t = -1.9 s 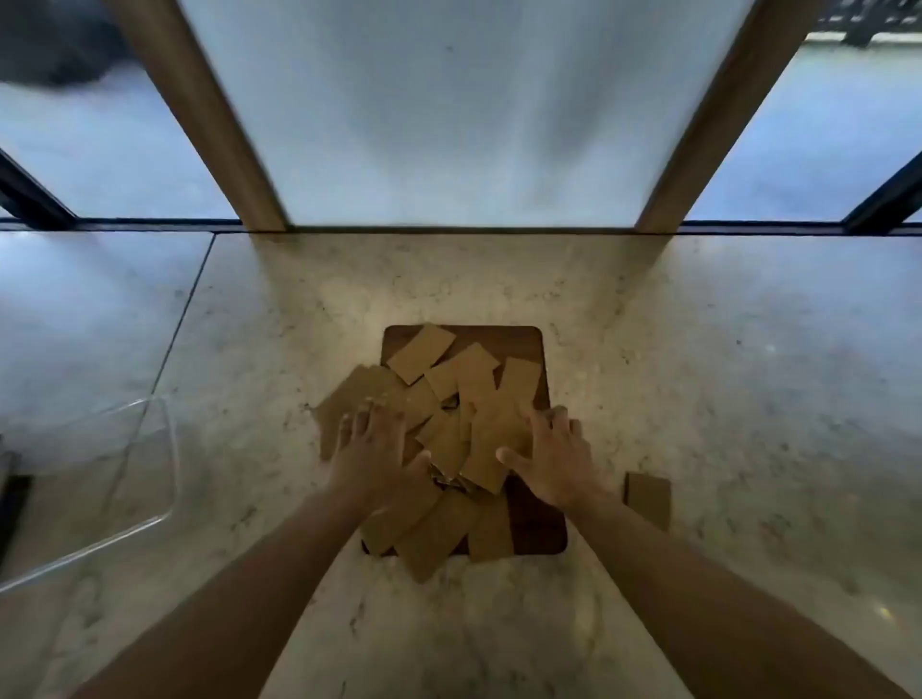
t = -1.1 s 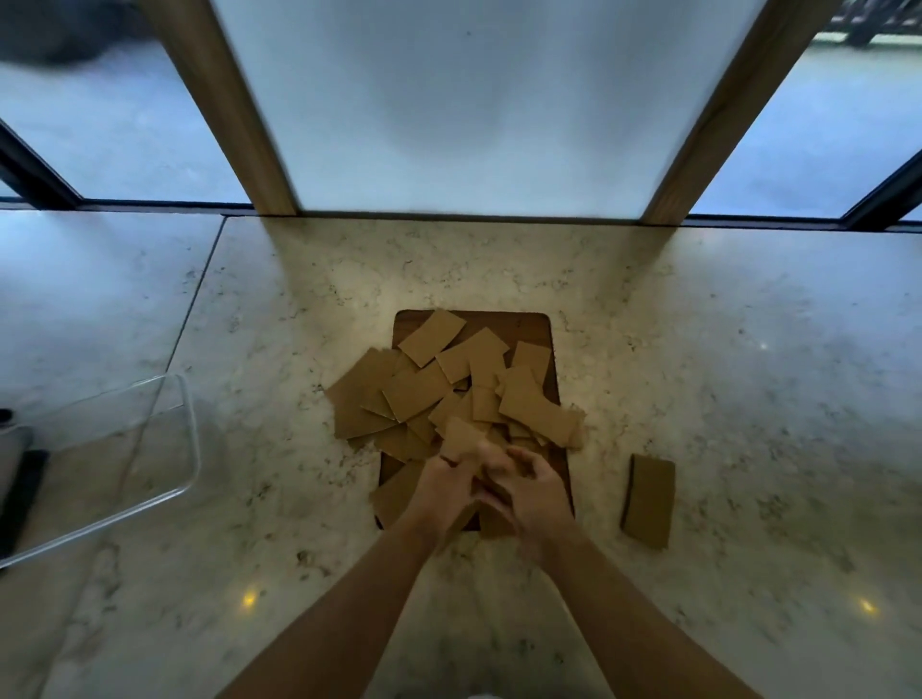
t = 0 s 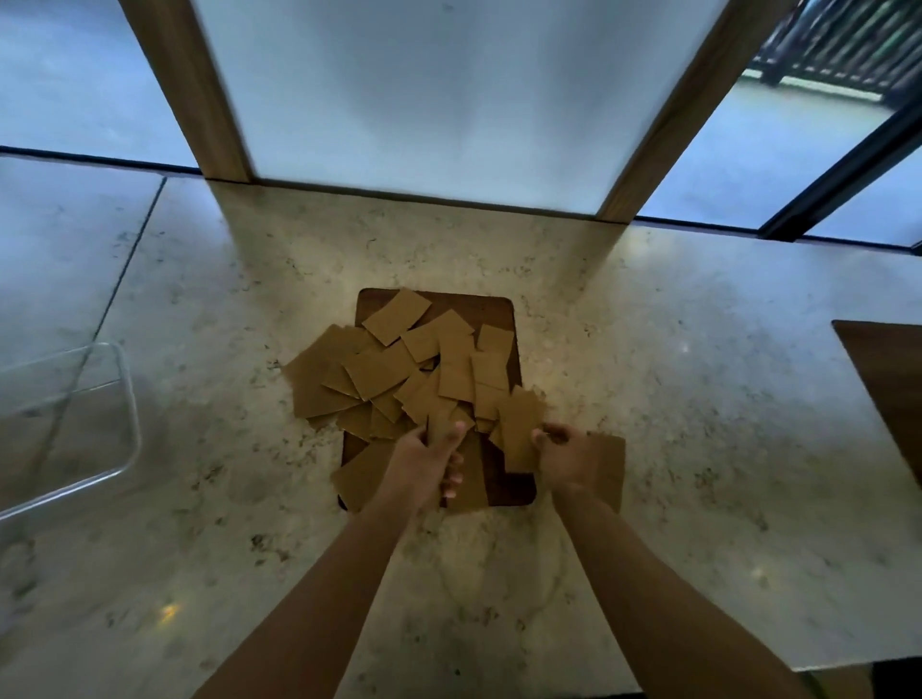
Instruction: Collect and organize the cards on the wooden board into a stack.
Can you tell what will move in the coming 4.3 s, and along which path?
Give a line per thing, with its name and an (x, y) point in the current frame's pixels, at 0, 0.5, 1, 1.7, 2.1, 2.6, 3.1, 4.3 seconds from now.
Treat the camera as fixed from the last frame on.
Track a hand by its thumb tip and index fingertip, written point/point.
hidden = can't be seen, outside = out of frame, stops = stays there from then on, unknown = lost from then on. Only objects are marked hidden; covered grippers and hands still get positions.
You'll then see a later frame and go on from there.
thick stack of brown cardboard cards: (441, 454) (433, 429) (466, 409) (430, 397) (425, 390) (438, 375) (431, 365) (332, 355)
left hand: (461, 420)/(455, 443) (454, 409)/(436, 402) (470, 396)/(465, 375) (453, 368)/(451, 346) (435, 380)/(434, 361) (438, 354)/(433, 347) (448, 327)/(426, 326) (342, 365)/(323, 309)
right hand: (534, 430)/(542, 425) (499, 424)/(543, 426) (500, 384)/(504, 393) (514, 388)/(539, 383) (458, 354)/(484, 362) (496, 342)/(511, 351) (461, 327)/(455, 340) (362, 306)/(396, 327)

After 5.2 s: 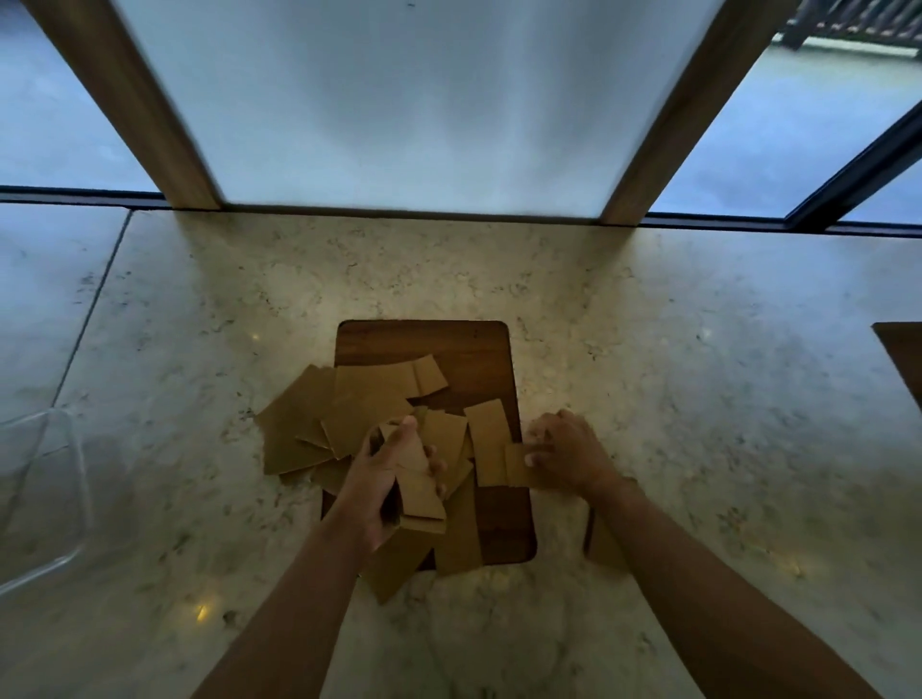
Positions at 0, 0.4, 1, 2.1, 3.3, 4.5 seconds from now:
thick stack of brown cardboard cards: (412, 476) (441, 486) (439, 490) (388, 518) (388, 496) (355, 518)
left hand: (419, 426)/(411, 421) (456, 430)/(449, 431) (441, 464)/(430, 453) (416, 486)/(396, 462) (405, 473)/(376, 445) (370, 480)/(337, 465)
right hand: (529, 457)/(530, 437) (559, 414)/(563, 415) (502, 432)/(513, 438) (476, 469)/(505, 463) (447, 434)/(443, 419) (473, 434)/(493, 411)

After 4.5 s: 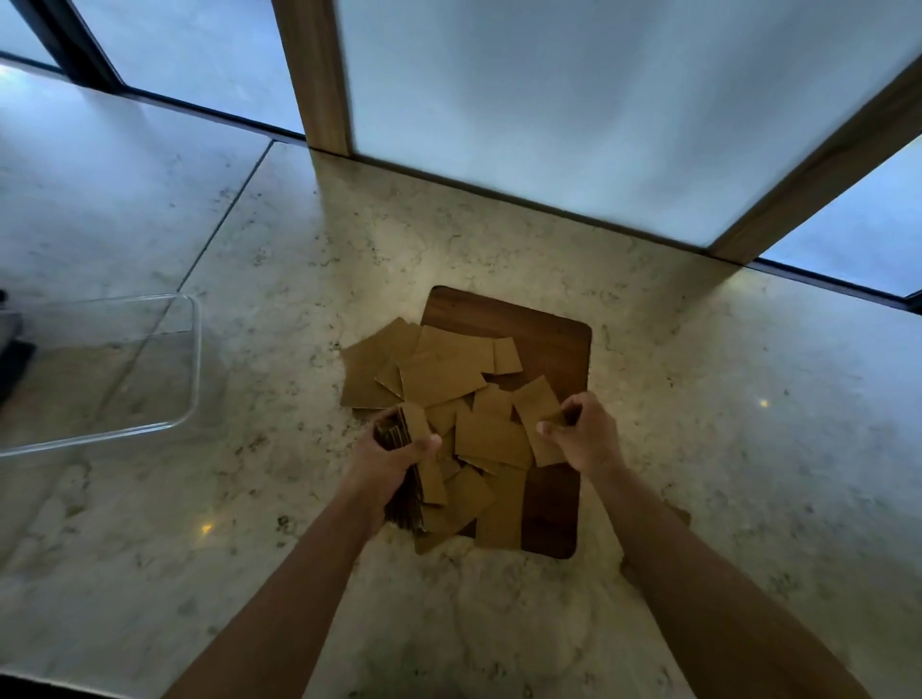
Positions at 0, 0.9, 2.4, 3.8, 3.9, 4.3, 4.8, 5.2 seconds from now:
thick stack of brown cardboard cards: (413, 466) (391, 471) (462, 496) (522, 470) (537, 470) (552, 472) (545, 478) (547, 484)
left hand: (438, 434)/(405, 414) (419, 439)/(387, 417) (465, 465)/(464, 446) (519, 460)/(497, 404) (529, 454)/(505, 410) (529, 445)/(528, 435) (515, 436)/(523, 418) (512, 439)/(511, 403)
right hand: (536, 423)/(560, 406) (480, 407)/(514, 405) (515, 462)/(507, 463) (520, 505)/(537, 458) (536, 508)/(559, 445) (572, 474)/(598, 446) (593, 465)/(579, 445) (601, 464)/(601, 438)

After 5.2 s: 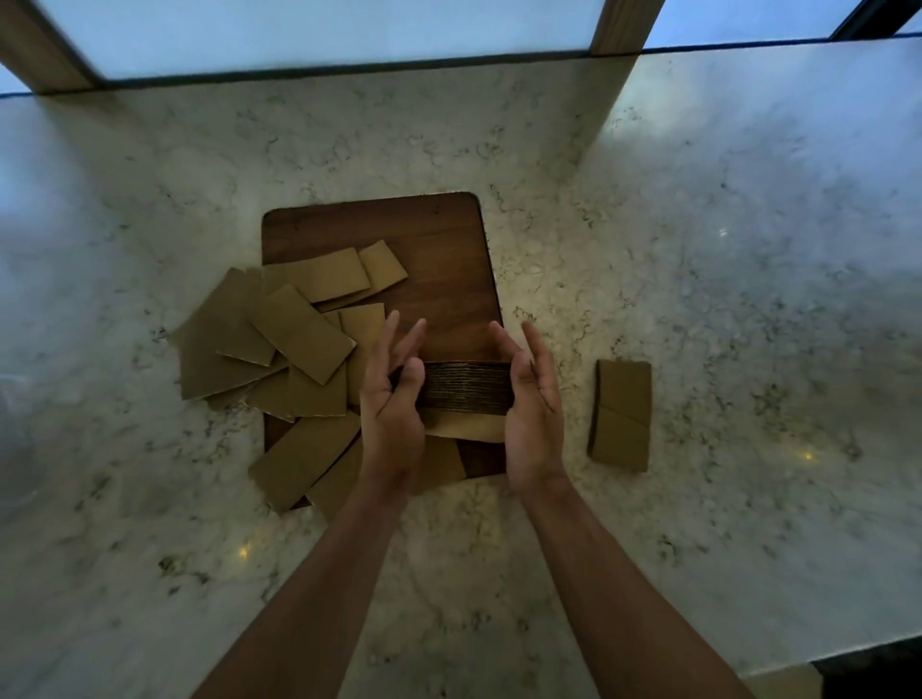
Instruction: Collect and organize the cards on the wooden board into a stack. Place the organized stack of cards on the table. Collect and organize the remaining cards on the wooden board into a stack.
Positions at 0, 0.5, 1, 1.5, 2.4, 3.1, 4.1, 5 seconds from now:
thick stack of brown cardboard cards: (467, 396) (458, 397) (515, 364) (648, 408) (642, 400) (639, 395) (645, 410) (645, 410)
left hand: (409, 361)/(395, 318) (414, 356)/(435, 349) (391, 345)/(423, 326) (419, 277)/(446, 300) (624, 311)/(652, 372) (611, 315)/(626, 371) (513, 426)/(541, 475) (332, 467)/(328, 470)
right hand: (520, 348)/(511, 317) (443, 426)/(458, 361) (494, 381)/(525, 340) (652, 409)/(649, 404) (637, 405)/(638, 390) (653, 386)/(633, 400) (598, 514)/(577, 533) (373, 429)/(383, 413)

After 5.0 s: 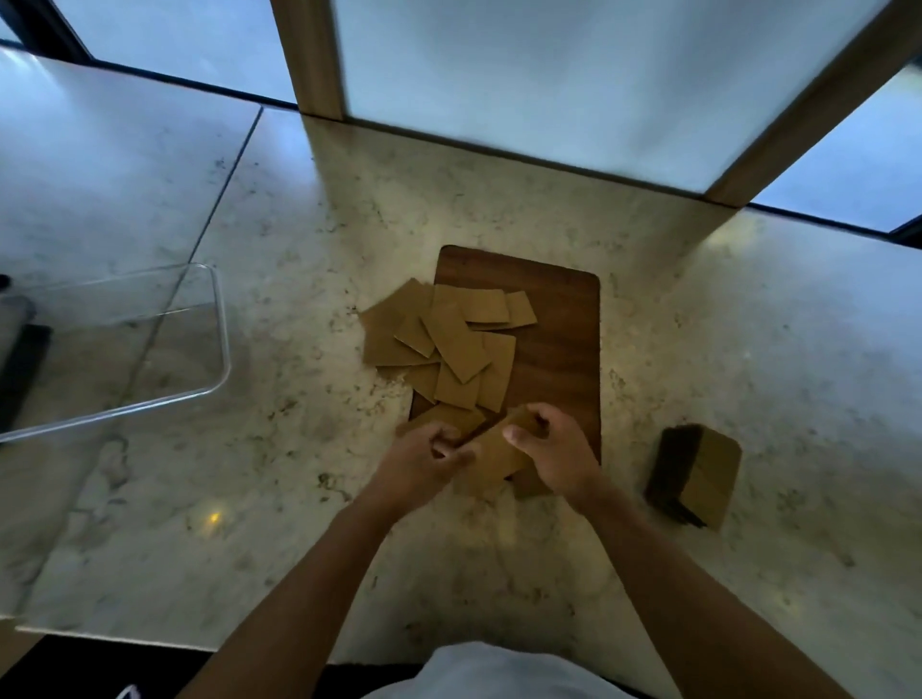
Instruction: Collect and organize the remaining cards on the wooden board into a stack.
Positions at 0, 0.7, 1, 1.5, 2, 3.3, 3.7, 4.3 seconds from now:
loose stack of brown cardboard cards: (483, 454) (356, 457) (438, 468) (433, 463) (444, 445) (432, 405) stops
left hand: (474, 444)/(463, 446) (373, 436)/(373, 436) (471, 467)/(465, 468) (440, 442)/(447, 404) (477, 442)/(470, 433) (460, 378)/(456, 374) (432, 389)/(440, 382) (450, 385)/(444, 362)
right hand: (505, 426)/(510, 418) (458, 440)/(484, 423) (504, 444)/(502, 448) (502, 457)/(543, 441) (491, 458)/(486, 424) (480, 416)/(482, 394) (501, 371)/(532, 359) (489, 392)/(524, 333)

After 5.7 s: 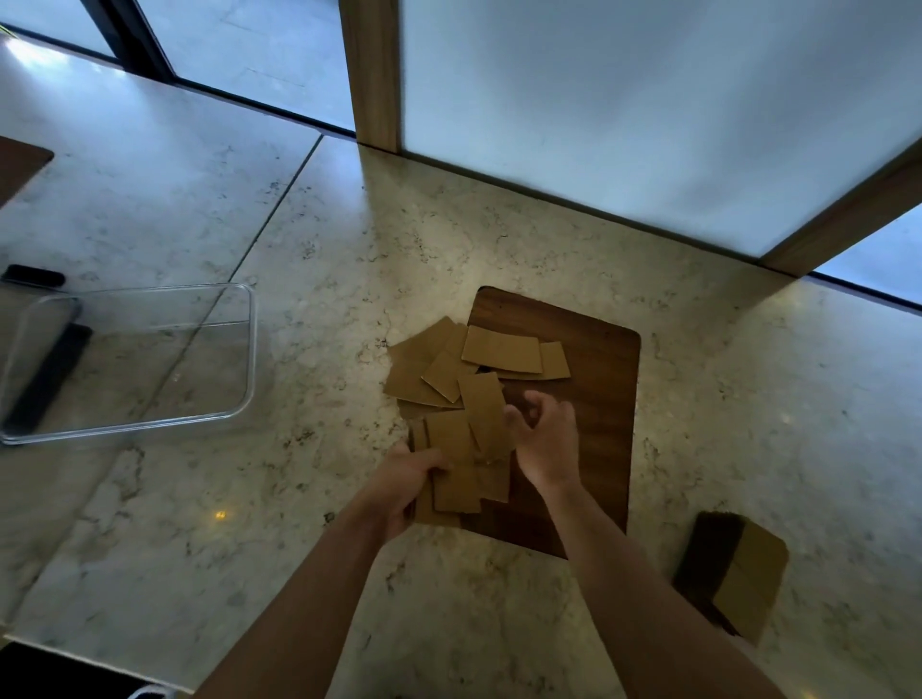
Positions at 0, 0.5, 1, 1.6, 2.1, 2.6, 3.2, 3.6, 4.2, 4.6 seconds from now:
loose stack of brown cardboard cards: (445, 467) (430, 456) (444, 460) (443, 406) (456, 448) (422, 432) (435, 446) (399, 427) (368, 440) (422, 449)
left hand: (454, 461)/(444, 440) (442, 442)/(442, 427) (446, 442)/(453, 433) (448, 350)/(455, 351) (483, 447)/(468, 405) (429, 380)/(439, 381) (455, 436)/(444, 398) (405, 378)/(403, 371) (372, 390)/(377, 402) (436, 437)/(438, 415)
right hand: (496, 402)/(523, 392) (521, 426)/(519, 412) (489, 408)/(495, 380) (517, 343)/(527, 336) (490, 405)/(499, 381) (528, 383)/(539, 350) (472, 343)/(498, 328) (484, 345)/(485, 325) (451, 370)/(454, 360) (462, 340)/(476, 333)

